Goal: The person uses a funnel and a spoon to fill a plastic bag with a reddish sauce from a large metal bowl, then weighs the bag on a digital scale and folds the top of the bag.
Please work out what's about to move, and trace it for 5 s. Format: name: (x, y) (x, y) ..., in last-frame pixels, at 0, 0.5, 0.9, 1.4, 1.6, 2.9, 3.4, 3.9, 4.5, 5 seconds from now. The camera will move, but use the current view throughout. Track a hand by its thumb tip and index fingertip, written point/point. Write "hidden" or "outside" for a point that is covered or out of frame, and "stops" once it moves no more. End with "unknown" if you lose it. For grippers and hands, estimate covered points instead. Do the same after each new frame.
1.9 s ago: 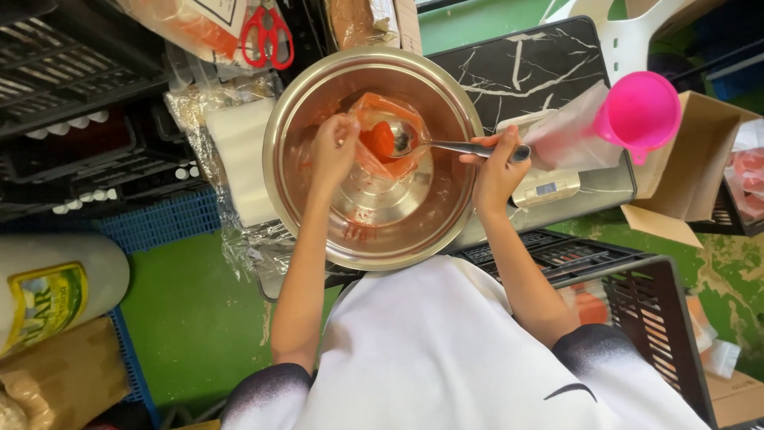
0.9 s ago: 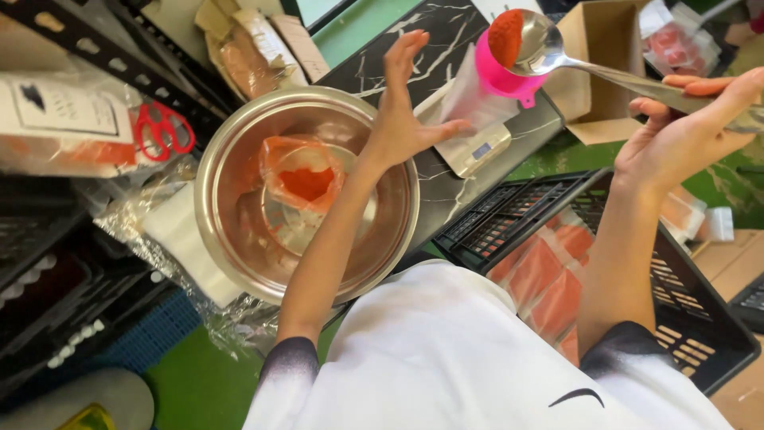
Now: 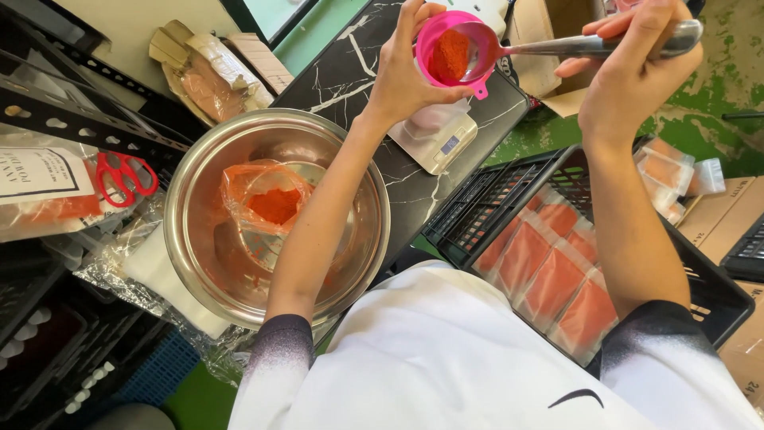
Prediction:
metal spoon: (552, 48) (554, 32) (554, 33) (533, 67) (521, 75) (520, 75) (577, 36) (336, 158) (280, 201) (306, 188)
left hand: (476, 92)/(434, 3) (475, 82)/outside (478, 82)/outside (478, 86)/outside (480, 85)/outside (473, 89)/(428, 4) (455, 109)/(401, 5) (238, 187)/(231, 175) (240, 218)/(208, 191) (233, 222)/(203, 197)
right hand: (661, 3)/(604, 39) outside/(603, 22) outside/(661, 4) (568, 107)/(545, 84) (554, 117)/(539, 99) (563, 106)/(539, 89) (719, 27)/(654, 45) (390, 120)/(382, 118) (279, 169)/(295, 193) (342, 141)/(335, 169)

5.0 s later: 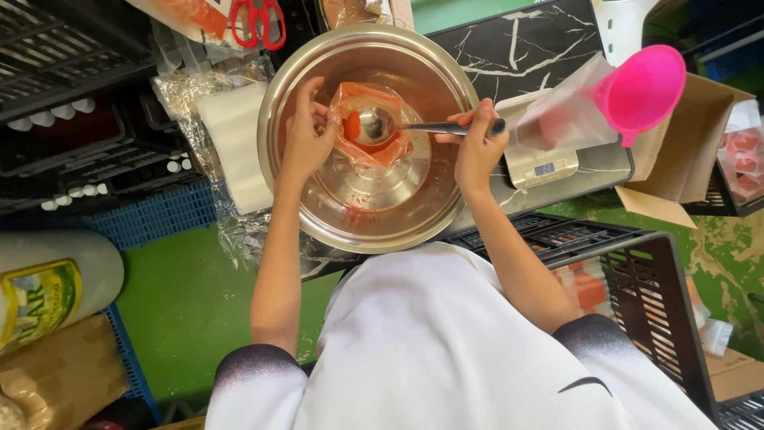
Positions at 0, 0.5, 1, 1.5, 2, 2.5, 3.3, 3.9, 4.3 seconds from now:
metal spoon: (424, 127) (485, 128) (737, 116) (763, 165) (763, 157) outside outside outside outside
pink plastic funnel: (642, 91) (642, 91) (642, 91) (640, 100) (652, 94) (684, 82) (679, 77) (678, 75) hidden
clear plastic bag of red powder: (371, 127) (388, 120) stops
left hand: (334, 119)/(324, 80) (331, 70)/(347, 47) (555, 9)/outside (604, 151)/(680, 48) (623, 138)/(696, 53) (647, 126)/(697, 51) (644, 123)/(686, 52) (647, 115)/(683, 42) unknown
right hand: (488, 103)/(459, 126) (581, 118)/(541, 138) outside outside outside outside outside outside outside

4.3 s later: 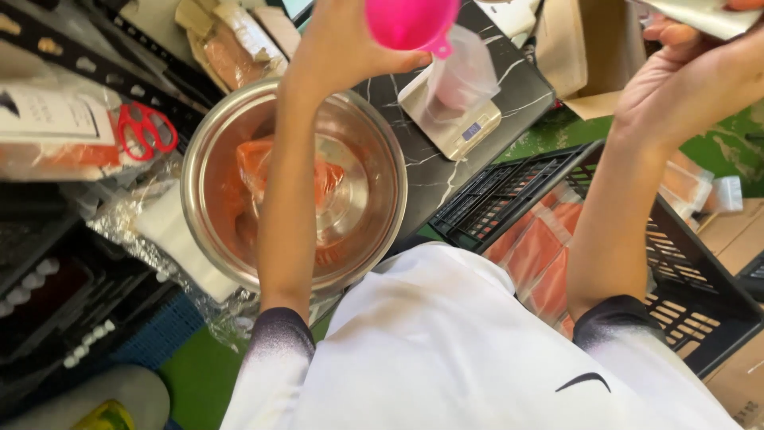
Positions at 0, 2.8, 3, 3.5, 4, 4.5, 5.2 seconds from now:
metal spoon: (680, 10) (427, 21) (395, 17) (303, 154) (307, 132) stops
pink plastic funnel: hidden (354, 68) (246, 105) (246, 210) (266, 224) (263, 219) (263, 219)
translucent zip pouch: (461, 74) (461, 74) (461, 74) (461, 74) (461, 74) (461, 74) (472, 84)
right hand: (759, 15)/(724, 25) outside outside (292, 109)/(310, 142) (313, 100)/(314, 78) (503, 92)/(513, 81) (471, 103)/(512, 60)

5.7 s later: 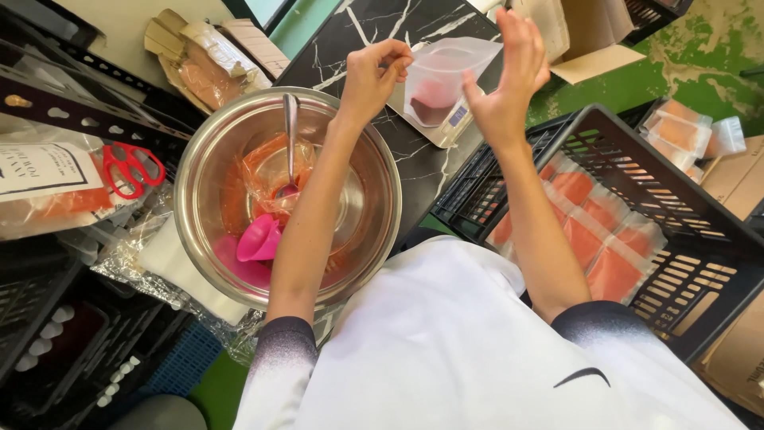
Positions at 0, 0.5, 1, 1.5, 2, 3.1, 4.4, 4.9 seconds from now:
translucent zip pouch: (442, 76) (443, 82) (444, 84) (446, 80) (441, 84) (381, 94) (364, 118) (368, 121)
left hand: (406, 60)/(411, 60) (427, 68)/(427, 71) (409, 58)/(414, 58) (414, 59)/(418, 52) (423, 59)/(422, 64) (365, 97)/(367, 81) (380, 147)/(349, 119) (386, 142)/(355, 121)
right hand: (465, 76)/(499, 14) (474, 75)/(463, 72) (521, 68)/(538, 41) (514, 47)/(491, 22) (471, 73)/(469, 65) (388, 80)/(388, 70) (371, 140)/(371, 115) (376, 138)/(375, 117)

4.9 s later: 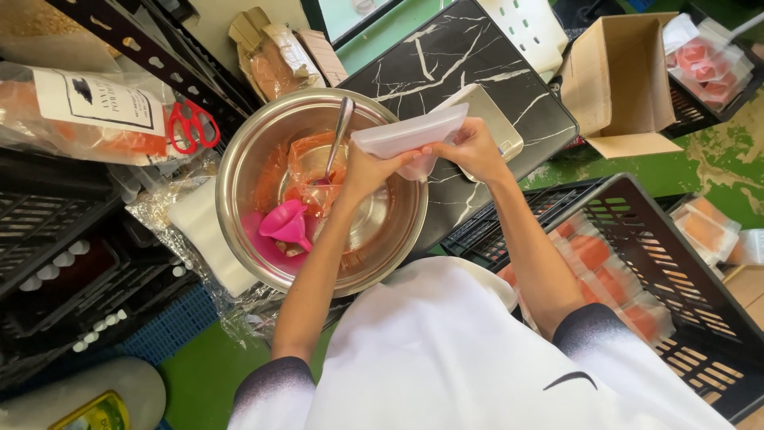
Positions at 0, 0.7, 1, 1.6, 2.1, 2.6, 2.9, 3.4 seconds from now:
translucent zip pouch: (412, 139) (414, 140) (414, 139) (417, 139) (417, 137) (421, 137) (425, 118) (436, 142)
left hand: (426, 157)/(402, 133) (425, 156)/(403, 134) (426, 154)/(403, 134) (430, 150)/(403, 137) (431, 147)/(402, 138) (427, 144)/(404, 137) (418, 118)/(412, 122) (423, 122)/(424, 125)
right hand: (418, 151)/(422, 132) (418, 152)/(421, 134) (419, 151)/(422, 134) (420, 148)/(424, 130) (419, 147)/(424, 131) (418, 148)/(424, 128) (435, 103)/(435, 116) (465, 133)/(470, 128)

